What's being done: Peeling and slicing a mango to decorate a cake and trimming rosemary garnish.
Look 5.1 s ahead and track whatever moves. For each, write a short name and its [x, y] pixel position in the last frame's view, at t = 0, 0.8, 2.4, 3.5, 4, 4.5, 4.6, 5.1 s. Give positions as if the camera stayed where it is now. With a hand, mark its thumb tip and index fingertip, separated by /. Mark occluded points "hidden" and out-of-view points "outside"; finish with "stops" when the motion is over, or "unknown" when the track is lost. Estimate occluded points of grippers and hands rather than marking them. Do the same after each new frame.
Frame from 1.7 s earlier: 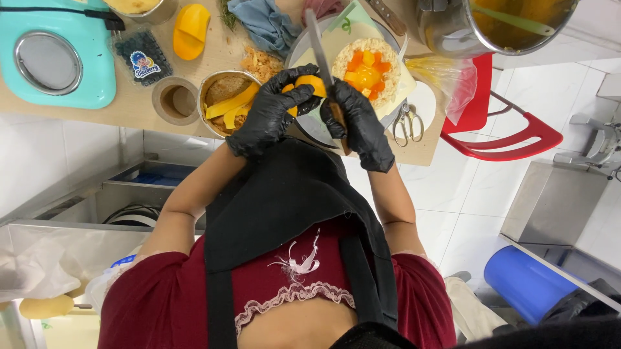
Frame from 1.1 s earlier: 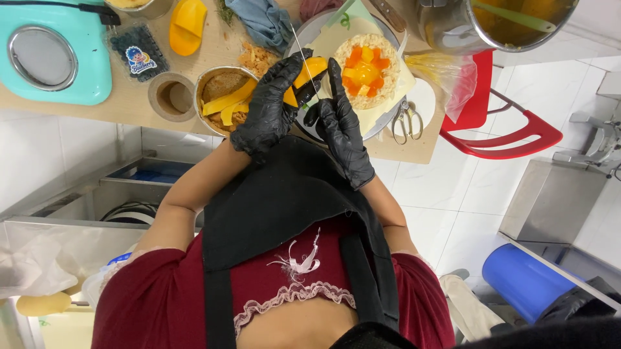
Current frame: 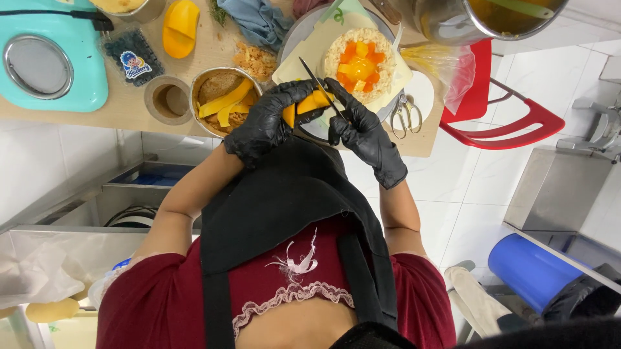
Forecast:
wooden-handled knife: [326, 95] [337, 100] [374, 49] [344, 98] [290, 20] outside stops
peeled mango slice: [308, 105] [318, 122] [272, 80] hidden hidden hidden hidden hidden
small mango cube: hidden [342, 115] [361, 52] [377, 30] stops
blue cloth: [256, 21] [256, 21] [256, 21] [256, 21] outside outside outside outside
rosemary sprig: [216, 12] [216, 12] [216, 12] hidden hidden outside outside outside
left hand: [299, 88]/[314, 83] [322, 111]/[334, 100] [270, 61]/[283, 53] outside outside outside outside outside
right hand: [333, 122]/[332, 84] [342, 121]/[350, 107] [375, 67]/[387, 59] [334, 110]/[340, 78] [254, 11]/outside outside outside outside

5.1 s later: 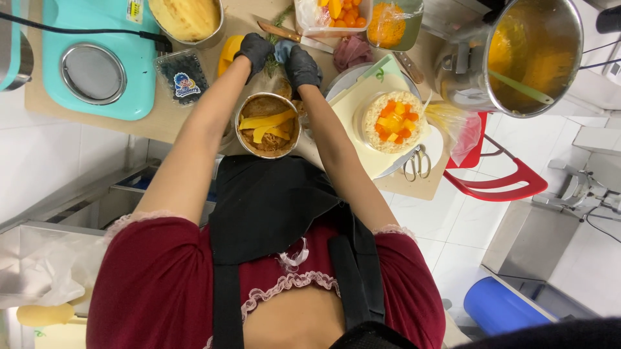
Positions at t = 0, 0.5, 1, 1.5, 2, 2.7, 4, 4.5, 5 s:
blue cloth: [291, 54] [299, 113] stops
rosemary sprig: [276, 41] [249, 49] [306, 140] [420, 229] [464, 199] [432, 178] [439, 182] [417, 166] [410, 157]
gold-handled scissors: [416, 159] [416, 159] [416, 159] [416, 159] [409, 140] [421, 213] [421, 211] [414, 197] [412, 191]
left hand: [276, 49]/[269, 49] [239, 50]/[244, 47] [295, 153]/[297, 143] [379, 237]/[386, 226] [437, 201]/[442, 193] [416, 176]/[416, 166] [421, 179]/[422, 170] [406, 164]/[404, 155] [400, 159]/[402, 148]
right hand: [290, 55]/[291, 54] [281, 42]/[286, 37] [311, 154]/[325, 118] [422, 221]/[432, 211] [408, 172]/[423, 164] [426, 228]/[422, 214] [426, 228]/[423, 214] [427, 210]/[418, 199] [412, 202]/[410, 193]

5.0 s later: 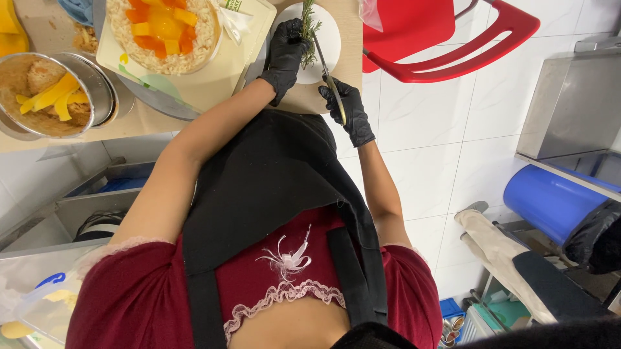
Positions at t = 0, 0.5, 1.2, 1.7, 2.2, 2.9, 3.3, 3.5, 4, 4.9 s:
rosemary sprig: [308, 31] [305, 27] [306, 20] [303, 21] [314, 25] [307, 15] stops
gold-handled scissors: [328, 78] [318, 77] [311, 81] [323, 64] [333, 80] [325, 70] [332, 68] [330, 70] [327, 71] [322, 71]
left hand: [307, 42]/[303, 26] [305, 39]/[300, 26] [302, 34]/[302, 30] [305, 33]/[300, 15] [312, 37]/[301, 6] stops
right hand: [320, 89]/[322, 80] [308, 84]/[312, 78] [303, 78]/[304, 73] [319, 68]/[313, 67] [334, 95]/[330, 80] [315, 76]/[319, 69] [334, 79]/[326, 70] [328, 84]/[324, 67] [329, 81]/[322, 69] [318, 76]/[313, 74]

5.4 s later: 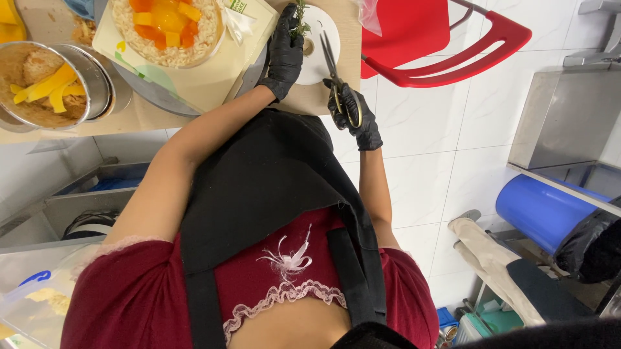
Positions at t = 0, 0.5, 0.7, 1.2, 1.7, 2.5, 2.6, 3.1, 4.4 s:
rosemary sprig: [299, 21] [296, 22] [291, 27] [279, 28] outside hidden hidden hidden hidden
gold-handled scissors: [336, 80] [332, 70] [346, 81] [316, 108] stops
small rosemary clippings: [319, 24] [319, 24] [319, 24] [319, 24] [319, 48] [199, 27] [169, 28] hidden hidden
left hand: [297, 38]/[293, 8] [294, 37]/[289, 12] [288, 36]/[280, 12] [272, 52]/[262, 20] [296, 40]/[309, 8] [252, 98]/[254, 86] [240, 103]/[244, 89] [238, 102]/[241, 85] [243, 95]/[244, 81]
right hand: [345, 82]/[326, 82] [334, 80]/[330, 70] [337, 92]/[356, 74] [299, 59]/[306, 41] [322, 52]/[334, 40] [214, 22]/outside [184, 24]/outside [159, 26]/[139, 16] [151, 38]/[135, 13]

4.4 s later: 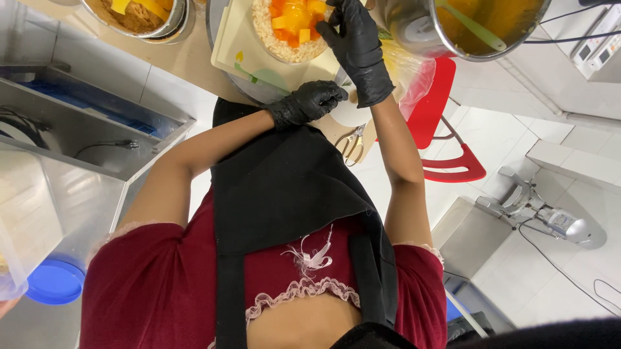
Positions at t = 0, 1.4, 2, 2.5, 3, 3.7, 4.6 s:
fruit-topped cake on square board: [294, 20] [294, 20] [330, 35] [333, 36] [333, 36] [330, 36] [323, 35]
round metal turntable: [280, 37] [280, 37] [307, 48] [313, 51] [313, 51] [310, 50] [304, 47]
small rosemary clippings: hidden [368, 33] [344, 65] stops
left hand: [334, 105]/[343, 96] [331, 107]/[334, 103] [322, 107]/[310, 106] [324, 106]/[315, 101] [325, 105]/[316, 101] [326, 104]/[316, 100] [323, 105]/[311, 108]
right hand: [319, 24]/[332, 3] [371, 39]/[385, 26] unknown

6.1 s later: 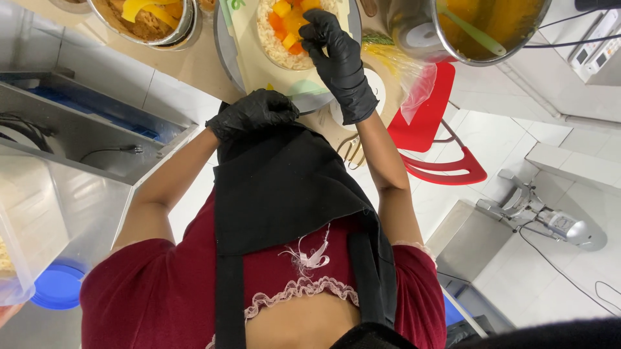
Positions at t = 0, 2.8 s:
fruit-topped cake on square board: [296, 26] [366, 52]
round metal turntable: [287, 43] [341, 50]
left hand: [294, 117]/[294, 114] outside
right hand: [308, 42]/[311, 15] outside

